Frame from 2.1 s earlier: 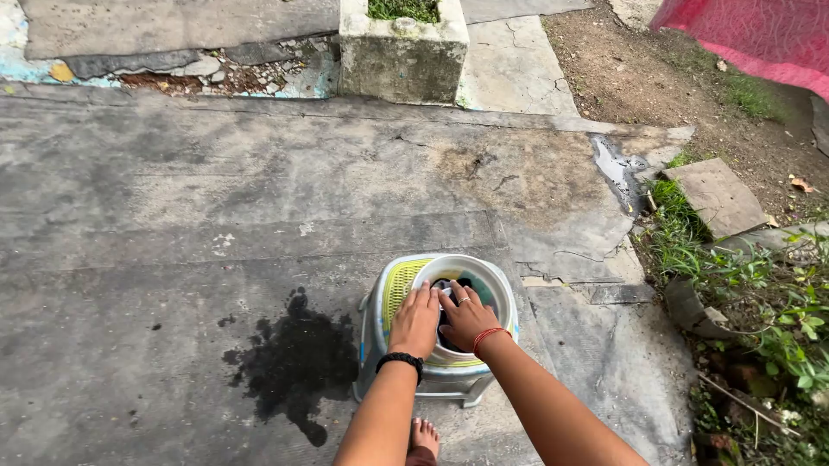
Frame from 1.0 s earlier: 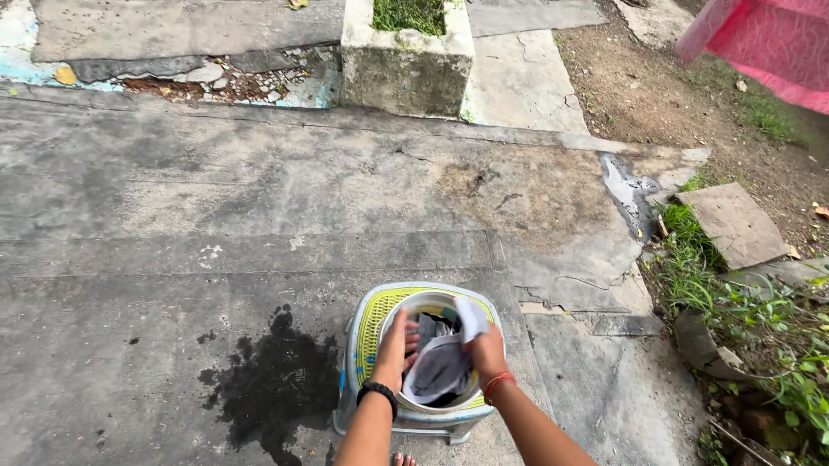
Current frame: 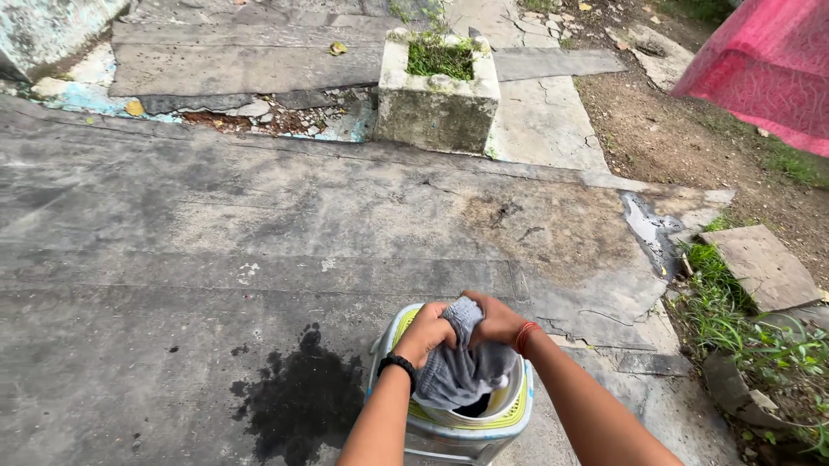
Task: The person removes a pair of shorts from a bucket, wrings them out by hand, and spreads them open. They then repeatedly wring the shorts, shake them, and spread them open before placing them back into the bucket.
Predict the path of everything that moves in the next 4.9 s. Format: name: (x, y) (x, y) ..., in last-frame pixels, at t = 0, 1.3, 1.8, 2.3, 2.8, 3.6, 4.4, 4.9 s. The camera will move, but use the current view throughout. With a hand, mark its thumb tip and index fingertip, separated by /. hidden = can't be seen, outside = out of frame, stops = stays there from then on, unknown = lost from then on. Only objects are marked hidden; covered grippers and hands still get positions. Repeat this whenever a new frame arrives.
grey shorts with white trim: (460, 361) (271, 358) (285, 405) (289, 383) (273, 365) (249, 365) (195, 377) (255, 397)
left hand: (454, 341)/(466, 323) (161, 343)/(171, 325) (192, 359)/(187, 342) (194, 351)/(211, 346) (183, 328)/(194, 309) (245, 275)/(254, 260) (224, 321)/(228, 298) (292, 358)/(305, 342)
right hand: (469, 349)/(455, 309) (332, 339)/(339, 297) (374, 361)/(378, 350) (390, 329)/(355, 337) (357, 316)/(368, 298) (249, 327)/(244, 275) (195, 325)/(194, 237) (246, 303)/(258, 289)

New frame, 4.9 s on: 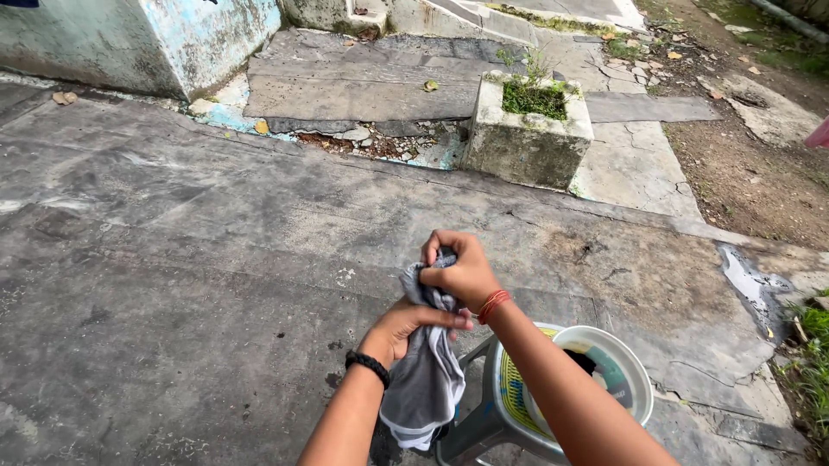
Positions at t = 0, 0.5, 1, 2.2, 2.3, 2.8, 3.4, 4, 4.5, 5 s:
grey shorts with white trim: (425, 356) (465, 314) (486, 336) (463, 329) (461, 336) (435, 363) (449, 366) (435, 296) (465, 293) (455, 325)
left hand: (460, 326)/(462, 317) (485, 291)/(468, 269) (476, 304)/(492, 292) (469, 301)/(493, 304) (456, 301)/(496, 306) (470, 298)/(457, 297) (443, 301)/(431, 299) (395, 270)/(396, 278) (451, 249)/(465, 250) (456, 295)/(461, 294)
right hand: (424, 275)/(434, 265) (478, 261)/(448, 227) (488, 289)/(476, 263) (489, 282)/(442, 219) (475, 281)/(450, 253) (402, 235)/(419, 262) (401, 256)/(409, 269) (461, 309)/(451, 273) (469, 253)/(471, 232) (484, 273)/(447, 226)

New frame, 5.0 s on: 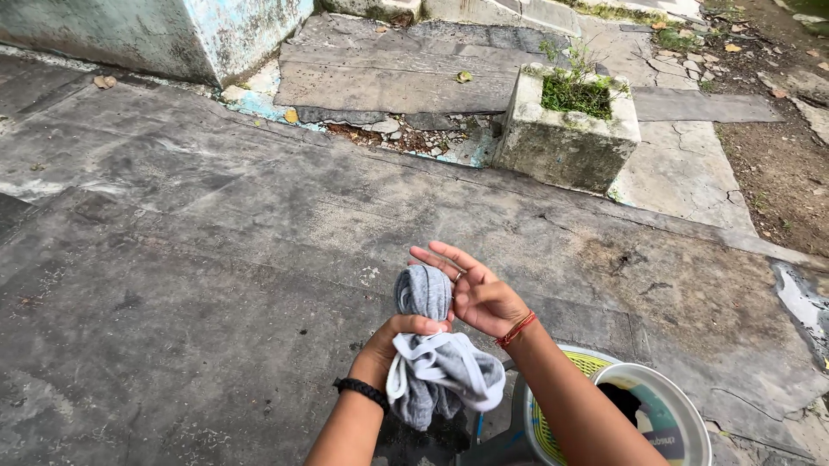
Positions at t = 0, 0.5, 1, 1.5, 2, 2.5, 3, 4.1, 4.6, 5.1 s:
grey shorts with white trim: (434, 352) (452, 366) (448, 360) (446, 348) (448, 314) (487, 326) (510, 331) (614, 384) (566, 373) (607, 380)
left hand: (436, 321)/(445, 317) (430, 330)/(484, 334) (449, 314)/(445, 303) (441, 316)/(423, 308) (447, 312)/(426, 284) (502, 329)/(471, 280) (496, 301)/(481, 279) (583, 370)/(587, 352) (573, 345)/(560, 337) (529, 330)/(524, 325)
right hand: (465, 301)/(431, 245) (446, 272)/(443, 267) (402, 296)/(406, 283) (397, 301)/(413, 274) (483, 299)/(471, 281) (505, 305)/(495, 289) (525, 308)/(515, 279) (627, 380)/(637, 362) (581, 371)/(569, 335) (556, 374)/(556, 335)

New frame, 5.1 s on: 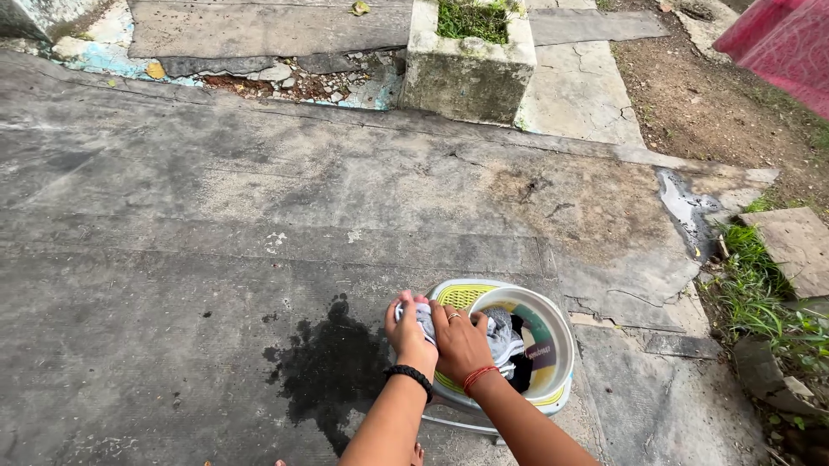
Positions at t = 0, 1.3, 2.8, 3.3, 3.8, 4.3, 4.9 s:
grey shorts with white trim: (482, 334) (488, 347) (475, 343) (484, 344) (458, 360) (505, 362) (509, 359)
left hand: (408, 296)/(405, 291) (387, 310)/(418, 310) (397, 332)/(399, 320) (409, 329)/(409, 325) (417, 322)/(416, 334) (438, 345)/(440, 338) (429, 332)/(427, 342)
right hand: (434, 337)/(432, 299) (425, 341)/(410, 329) (429, 349)/(415, 311) (435, 348)/(418, 320) (447, 342)/(446, 324) (459, 379)/(443, 332) (446, 343)/(458, 348)

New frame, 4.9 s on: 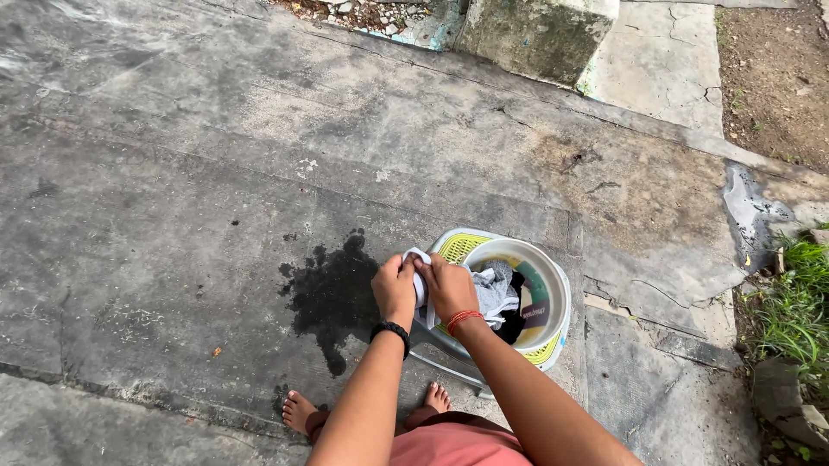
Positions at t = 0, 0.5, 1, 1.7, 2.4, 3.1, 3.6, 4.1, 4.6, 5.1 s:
grey shorts with white trim: (477, 291) (475, 282) (457, 277) (445, 274) (449, 293) (462, 285) (457, 287) (467, 302) (463, 296) (464, 293)
left hand: (410, 255)/(407, 264) (407, 251)/(412, 255) (391, 232)/(397, 236) (390, 222)/(393, 232) (394, 245)/(402, 247) (396, 266)/(391, 251) (397, 251)/(399, 260) (418, 249)/(418, 267) (407, 242)/(409, 257) (400, 226)/(400, 223)
right hand: (419, 263)/(431, 271) (426, 252)/(426, 243) (399, 249)/(402, 224) (388, 246)/(394, 219) (424, 272)/(414, 236) (416, 279)/(402, 250) (423, 280)/(412, 258) (442, 280)/(436, 262) (429, 270)/(429, 249) (450, 247)/(424, 249)

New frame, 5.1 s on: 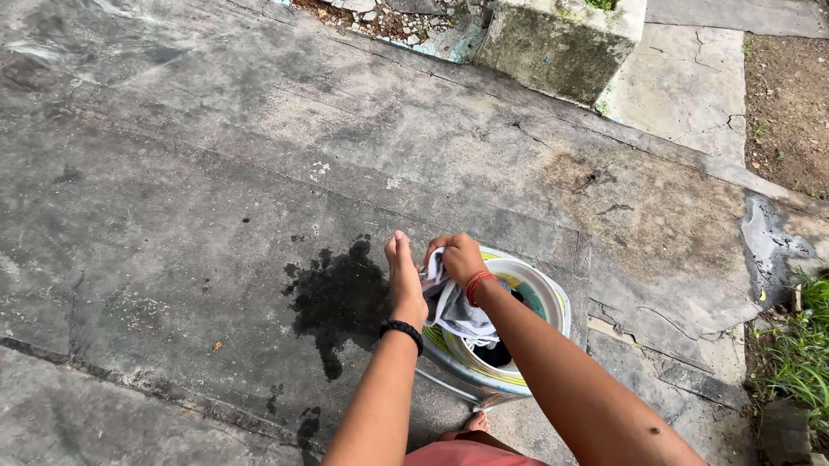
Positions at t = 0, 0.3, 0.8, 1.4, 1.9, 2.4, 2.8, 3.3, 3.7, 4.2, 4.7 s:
grey shorts with white trim: (457, 306) (466, 305) (446, 302) (482, 316) (479, 310) (475, 302) (479, 310) (483, 308) (474, 301) (447, 299) (450, 293)
left hand: (396, 234)/(398, 231) (407, 242)/(427, 242) (424, 261)/(426, 252) (413, 268)/(411, 289) (413, 256)/(418, 292) (390, 260)/(392, 261) (382, 242)/(388, 279) (420, 251)/(401, 271) (415, 255)/(404, 259) (421, 316)/(415, 276) (417, 280)/(418, 286)
right hand: (447, 259)/(421, 259) (456, 238)/(442, 237) (430, 256)/(431, 245) (425, 292)/(415, 259) (425, 297)/(420, 285) (431, 301)/(438, 254) (431, 309)/(421, 285) (432, 288)/(431, 290) (444, 301)/(439, 280) (447, 293)/(446, 274) (464, 282)/(479, 270)

